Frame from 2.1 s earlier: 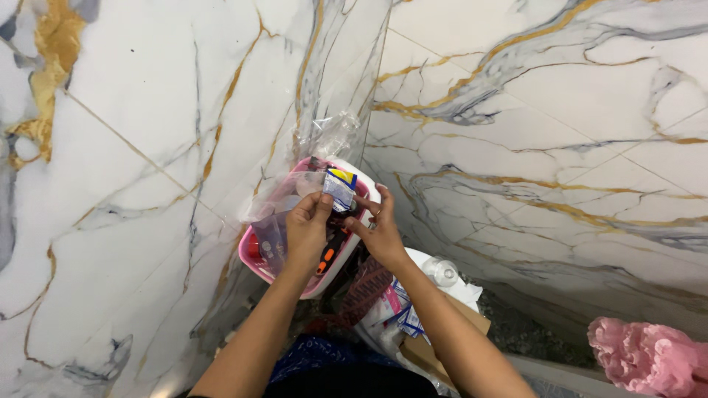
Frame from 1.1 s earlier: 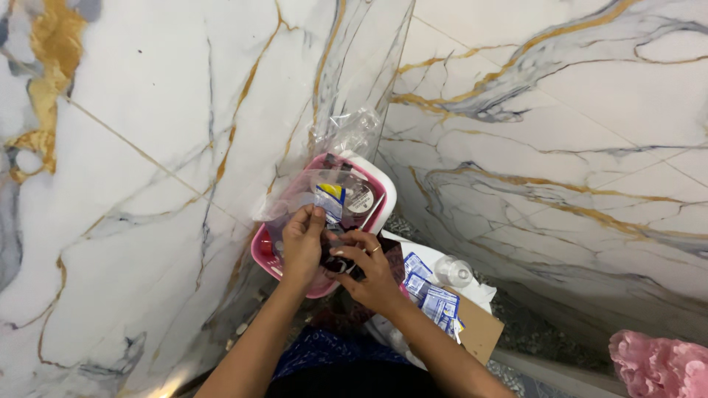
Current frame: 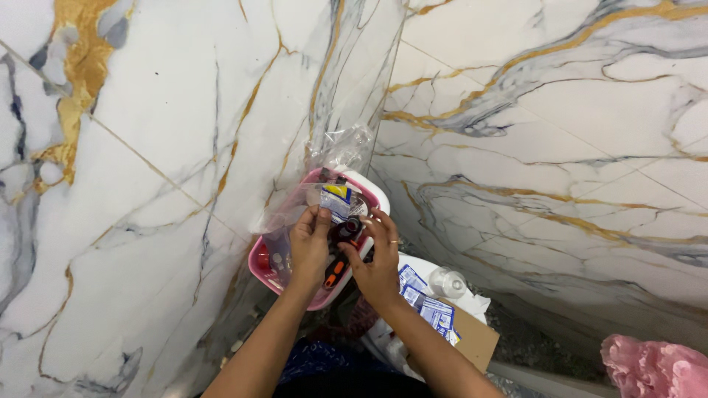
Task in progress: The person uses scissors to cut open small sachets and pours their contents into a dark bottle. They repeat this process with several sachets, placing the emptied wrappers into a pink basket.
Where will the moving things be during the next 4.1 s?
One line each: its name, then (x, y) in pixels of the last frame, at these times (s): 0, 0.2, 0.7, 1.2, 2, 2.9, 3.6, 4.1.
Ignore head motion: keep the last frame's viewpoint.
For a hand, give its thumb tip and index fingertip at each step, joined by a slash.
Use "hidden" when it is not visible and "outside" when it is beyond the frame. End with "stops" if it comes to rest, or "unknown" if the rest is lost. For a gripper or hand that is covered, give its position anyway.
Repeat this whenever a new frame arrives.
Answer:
blue, white and yellow sachet: (335, 202) (335, 202) (338, 202) (339, 191) (389, 234) (405, 245) (409, 250) (413, 252)
left hand: (325, 208)/(336, 209) (325, 208)/(335, 209) (327, 209)/(336, 208) (327, 197)/(336, 200) (384, 229)/(376, 216) (403, 261)/(401, 257) (409, 260)/(401, 257) (399, 264)/(396, 259)
right hand: (343, 247)/(363, 220) (344, 245)/(354, 219) (347, 247)/(365, 220) (361, 245)/(368, 237) (400, 241)/(409, 188) (419, 252)/(435, 218) (420, 256)/(450, 219) (410, 268)/(445, 220)

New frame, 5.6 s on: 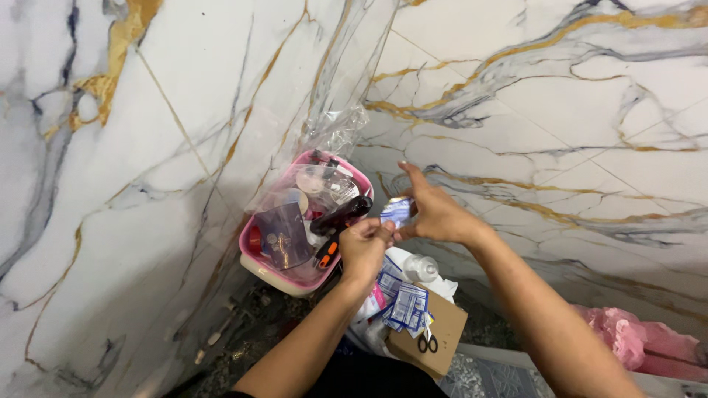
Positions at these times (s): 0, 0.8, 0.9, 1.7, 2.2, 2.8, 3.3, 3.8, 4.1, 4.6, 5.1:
blue, white and yellow sachet: (396, 213) (395, 207) (394, 206) (388, 203) (392, 205) (389, 206) (386, 206) (384, 206) (383, 209) stops
left hand: (391, 224)/(394, 226) (384, 216)/(390, 216) (385, 216)/(389, 213) (380, 210)/(388, 211) (385, 213)/(392, 212) (385, 214)/(390, 213) (384, 214)/(387, 207) (384, 214)/(388, 209) (383, 216)/(388, 214) stops
right hand: (395, 240)/(399, 161) (397, 217)/(399, 168) (395, 215)/(407, 171) (391, 212)/(400, 153) (394, 210)/(398, 145) (388, 205)/(397, 140) (390, 204)/(392, 143) (390, 204)/(387, 148) (385, 206)/(383, 154) (389, 202)/(387, 153) (384, 206)/(383, 155)

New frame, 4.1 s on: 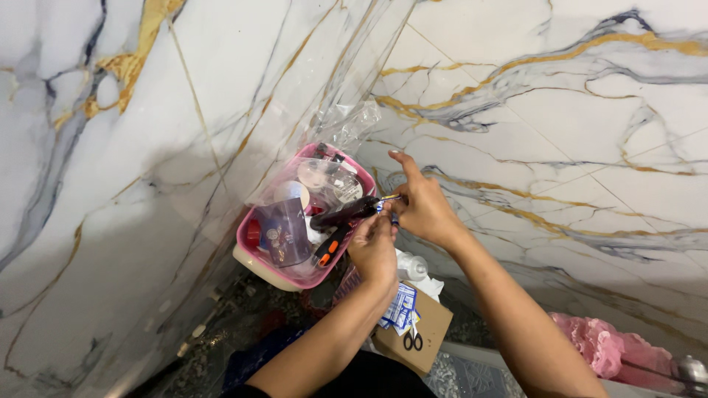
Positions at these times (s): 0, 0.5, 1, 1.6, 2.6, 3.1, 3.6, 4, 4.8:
blue, white and yellow sachet: (387, 208) (389, 210) (387, 210) (393, 210) (390, 208) (392, 211) (398, 220) (403, 228) (402, 217)
left hand: (385, 214)/(390, 212) (385, 214)/(390, 213) (383, 215)/(387, 213) (390, 213)/(393, 213) (389, 215)/(387, 213) (389, 219)/(386, 215) (394, 230)/(391, 224) (400, 233)/(399, 232) (397, 231)/(395, 238)
right hand: (391, 205)/(393, 152) (395, 201)/(397, 151) (390, 205)/(394, 153) (393, 204)/(396, 150) (386, 203)/(387, 154) (386, 208)/(394, 168) (390, 217)/(398, 179) (397, 225)/(404, 190) (410, 238)/(434, 180)

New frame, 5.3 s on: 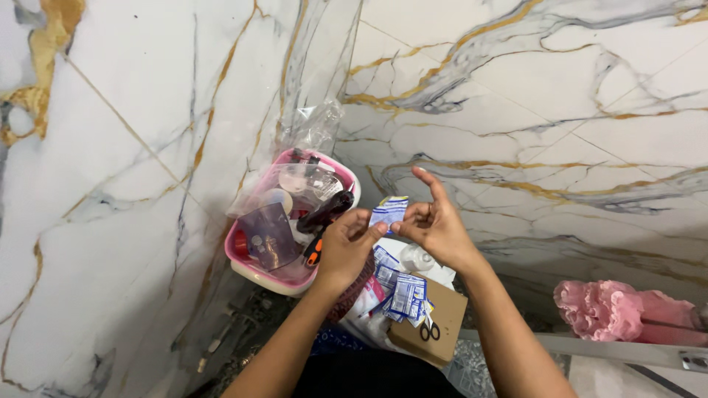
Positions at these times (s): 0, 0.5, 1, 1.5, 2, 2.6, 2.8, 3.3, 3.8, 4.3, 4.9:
blue, white and yellow sachet: (388, 213) (409, 232) (403, 220) (400, 238) (386, 220) (384, 219) (381, 214) (380, 212) (368, 217) (369, 213) (372, 211)
left hand: (386, 226)/(382, 219) (390, 238)/(395, 239) (386, 229)/(397, 222) (395, 246)/(397, 249) (387, 227)/(391, 231) (376, 225)/(382, 232) (374, 211)/(384, 221) (372, 211)/(374, 217) (360, 218)/(358, 213) (360, 211)/(364, 212) (365, 208)/(372, 213)
right hand: (395, 229)/(414, 170) (422, 230)/(425, 179) (417, 218)/(437, 176) (403, 256)/(411, 186) (392, 237)/(394, 187) (380, 230)/(388, 178) (387, 216)/(387, 176) (380, 225)/(382, 181) (368, 223)/(367, 162) (369, 217)/(373, 156) (368, 205)/(373, 148)

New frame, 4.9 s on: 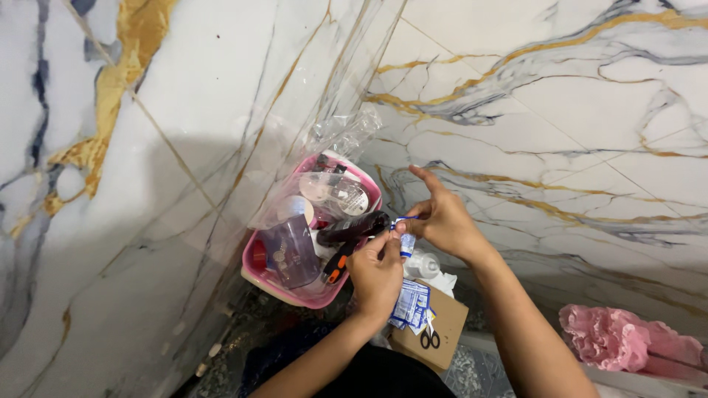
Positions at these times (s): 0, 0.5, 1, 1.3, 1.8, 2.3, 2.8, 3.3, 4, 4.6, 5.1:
blue, white and yellow sachet: (405, 235) (405, 232) (404, 229) (402, 231) (402, 236) (402, 243) (402, 250) (406, 248) (349, 234) (407, 269) (326, 227)
left hand: (398, 232)/(404, 237) (402, 226)/(405, 232) (402, 230)/(404, 228) (400, 232)/(402, 228) (398, 238)/(402, 237) (401, 242)/(404, 241) (401, 251)/(401, 247) (405, 255)/(403, 247) (334, 244)/(337, 235) (406, 272)/(406, 257) (331, 233)/(316, 214)
right hand: (401, 229)/(410, 167) (404, 224)/(408, 171) (399, 223)/(403, 177) (397, 225)/(406, 189) (395, 226)/(391, 205) (393, 229)/(391, 205) (393, 236)/(391, 211) (405, 244)/(411, 216) (449, 273)/(451, 233) (457, 275)/(464, 242) (455, 289)/(436, 266)

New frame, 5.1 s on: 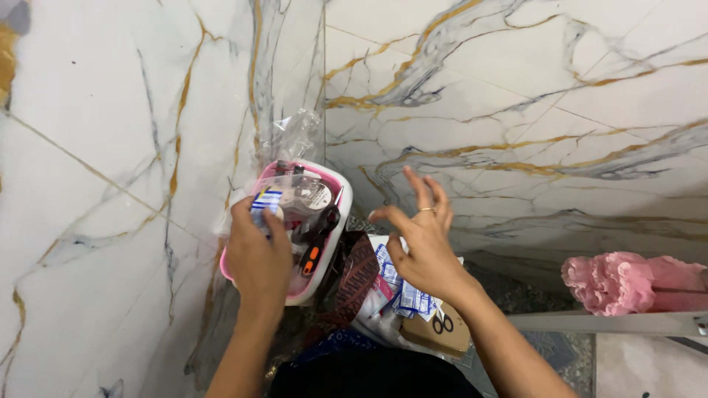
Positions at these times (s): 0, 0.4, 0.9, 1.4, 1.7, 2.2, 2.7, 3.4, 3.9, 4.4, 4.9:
blue, white and yellow sachet: (265, 207) (284, 208) (308, 201) (310, 198) (312, 197) (314, 194) (349, 202) (348, 199) (353, 205) (346, 197) (326, 192)
dark bottle: (322, 226) (322, 226) (335, 219) (339, 218) (336, 215) (333, 214) (360, 229) (353, 222) (360, 232) (349, 226) (345, 211)
left hand: (270, 211)/(255, 197) (296, 233)/(289, 206) (341, 229)/(312, 196) (341, 234)/(325, 205) (337, 229)/(320, 203) (342, 224)/(320, 194) (369, 249)/(353, 219) (371, 240)/(354, 216) (378, 250)/(360, 212) (371, 231)/(351, 206) (361, 227)/(333, 199)
right hand: (398, 241)/(372, 221) (374, 216)/(349, 213) (362, 214)/(352, 214) (342, 195)/(340, 186) (363, 199)/(339, 181) (339, 223)/(339, 194) (359, 250)/(353, 226) (350, 241)/(377, 176) (358, 251)/(358, 214) (349, 236)/(356, 209) (337, 246)/(340, 223)

